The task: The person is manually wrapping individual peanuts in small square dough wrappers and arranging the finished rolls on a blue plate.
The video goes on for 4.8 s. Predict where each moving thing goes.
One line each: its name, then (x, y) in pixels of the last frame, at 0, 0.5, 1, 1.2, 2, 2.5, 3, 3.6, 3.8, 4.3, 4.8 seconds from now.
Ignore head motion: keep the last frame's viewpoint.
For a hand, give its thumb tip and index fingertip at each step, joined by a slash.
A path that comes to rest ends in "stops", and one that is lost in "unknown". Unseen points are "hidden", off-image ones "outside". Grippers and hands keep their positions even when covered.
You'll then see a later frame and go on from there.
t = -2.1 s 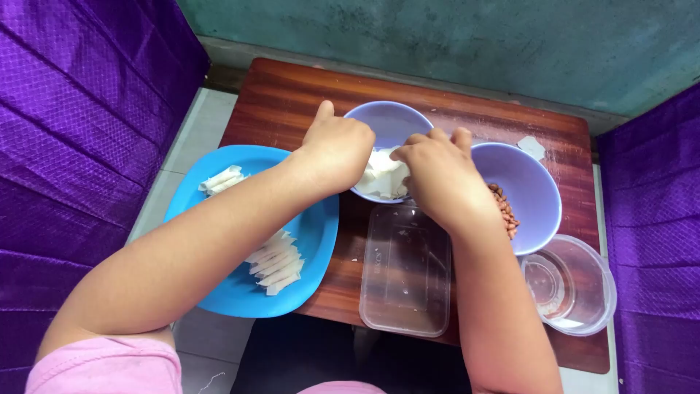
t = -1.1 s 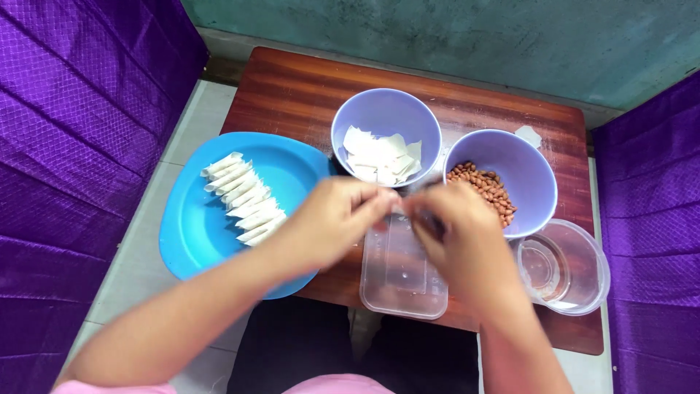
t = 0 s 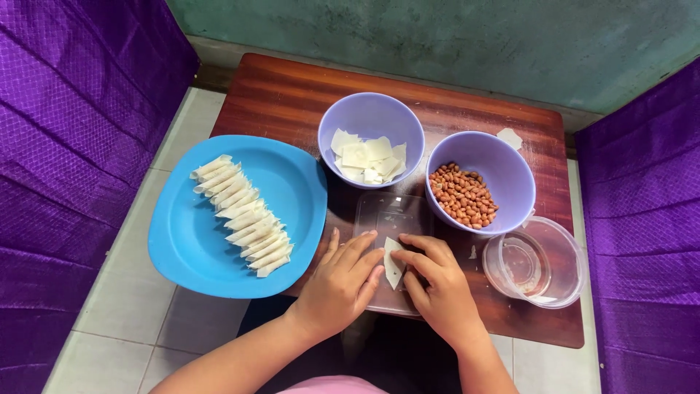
square white dough wrapper: (394, 263) (391, 256) (387, 249) (386, 248) (385, 248) (384, 255) (379, 252) (393, 270) (398, 276) stops
left hand: (379, 269)/(383, 253) (378, 267)/(380, 250) (386, 269)/(390, 229) (386, 268)/(390, 232) (382, 265)/(381, 239) (380, 265)/(383, 246) (384, 272)/(385, 253) (448, 242)/(455, 225) (453, 200)/(452, 203) (437, 191)/(446, 196) (443, 189)/(453, 192)
right hand: (411, 268)/(395, 255) (392, 270)/(392, 252) (390, 260)/(387, 243) (392, 258)/(387, 242) (393, 263)/(393, 250) (400, 264)/(393, 252) (394, 268)/(394, 259) (503, 235)/(498, 220) (493, 205)/(487, 198) (466, 197)/(472, 201) (477, 198)/(479, 203)

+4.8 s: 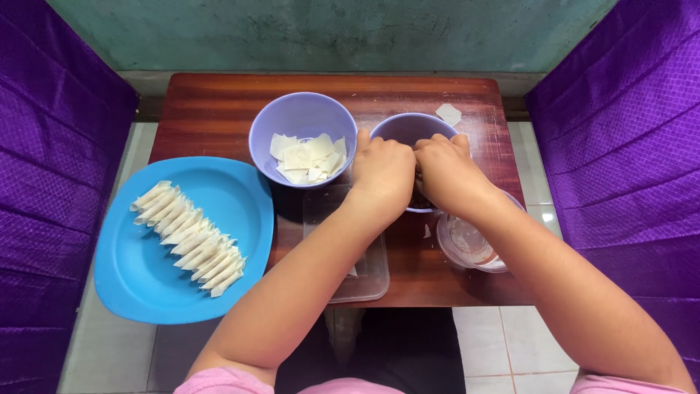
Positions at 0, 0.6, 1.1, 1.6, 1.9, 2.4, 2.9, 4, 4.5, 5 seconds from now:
square white dough wrapper: (352, 270) (352, 270) (352, 270) (352, 270) (352, 270) (343, 261) (335, 251) stops
left hand: (385, 176)/(395, 177) (381, 180)/(391, 181) (385, 175)/(391, 175) (383, 176)/(390, 177) (387, 177)/(390, 178) (378, 217)/(385, 205) (331, 266)/(335, 254) stops
right hand: (421, 178)/(424, 182) (415, 192)/(418, 188) (411, 187)/(413, 188) (411, 188)/(415, 188) (411, 185)/(413, 188) (394, 204)/(395, 197) (348, 265)/(345, 256) (342, 269)/(338, 259) stops

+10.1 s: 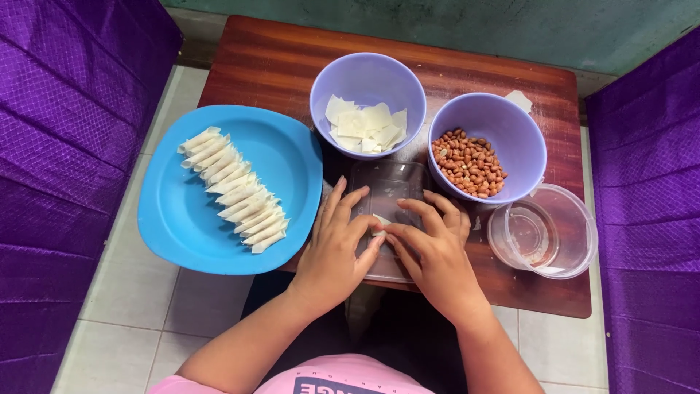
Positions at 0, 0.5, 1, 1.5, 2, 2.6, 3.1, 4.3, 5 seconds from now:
right hand: (390, 238)/(388, 231) (389, 236)/(389, 231) (390, 241)/(388, 231) (526, 251)/(522, 237) (514, 243)/(510, 235) (396, 233)/(378, 222) (403, 228)/(390, 228) (398, 243)/(380, 225) (390, 245)/(395, 240)

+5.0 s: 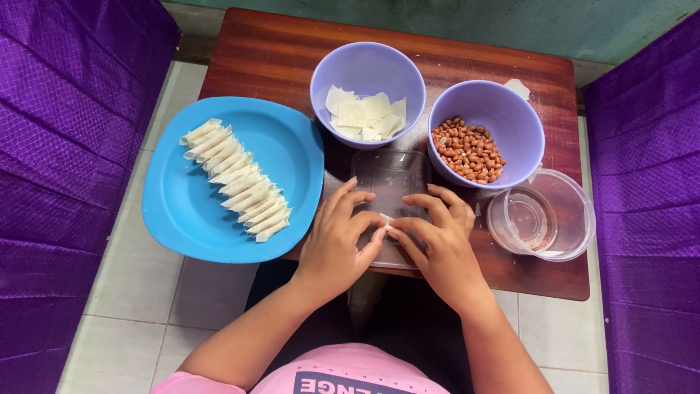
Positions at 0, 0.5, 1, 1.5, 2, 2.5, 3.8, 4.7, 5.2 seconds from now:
square white dough wrapper: (387, 222) (388, 224) (386, 225) (390, 224) (395, 226) (393, 230) (195, 162) (193, 137) hidden
left hand: (382, 230)/(380, 225) (387, 233)/(380, 228) (388, 229)/(381, 221) (387, 227)/(383, 224) (393, 229)/(385, 223) (394, 235)/(388, 230) (190, 172)/(182, 164) (189, 142)/(185, 143) (226, 146)/(225, 135)
right hand: (392, 232)/(397, 227) (396, 231)/(395, 227) (396, 231)/(397, 224) (396, 229)/(396, 221) (402, 229)/(399, 228) (400, 239)/(400, 215) (210, 166)/(205, 156) (199, 137)/(203, 127) (293, 108)/(284, 92)

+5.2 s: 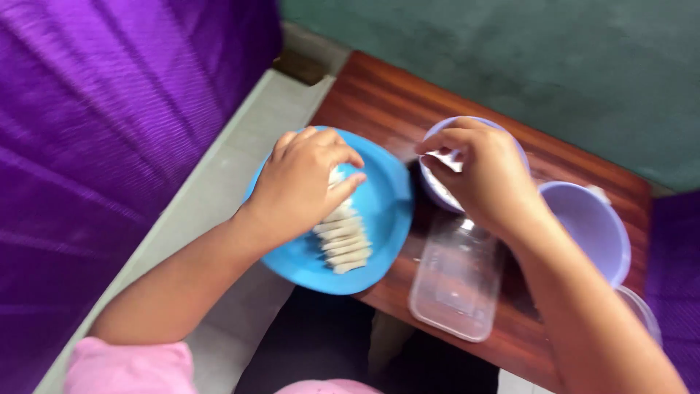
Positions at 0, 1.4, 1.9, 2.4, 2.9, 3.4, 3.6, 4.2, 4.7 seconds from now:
square white dough wrapper: hidden (473, 165) (476, 182) (484, 176) (484, 170) (507, 170) (518, 226) (465, 304) (464, 301)
left hand: (355, 180)/(357, 170) (459, 161)/(448, 164) (461, 168)/(447, 170) (453, 169)/(449, 166) (468, 155)/(457, 163) (500, 170)/(497, 175) (509, 222)/(510, 224) (461, 299)/(470, 287) (453, 301)/(466, 285)
right hand: (425, 166)/(421, 150) (494, 178)/(497, 179) (491, 176)/(484, 181) (507, 170)/(494, 162) (506, 175)/(492, 160) (515, 178)/(514, 183) (530, 236)/(526, 232) (474, 312)/(476, 314) (473, 312)/(480, 304)

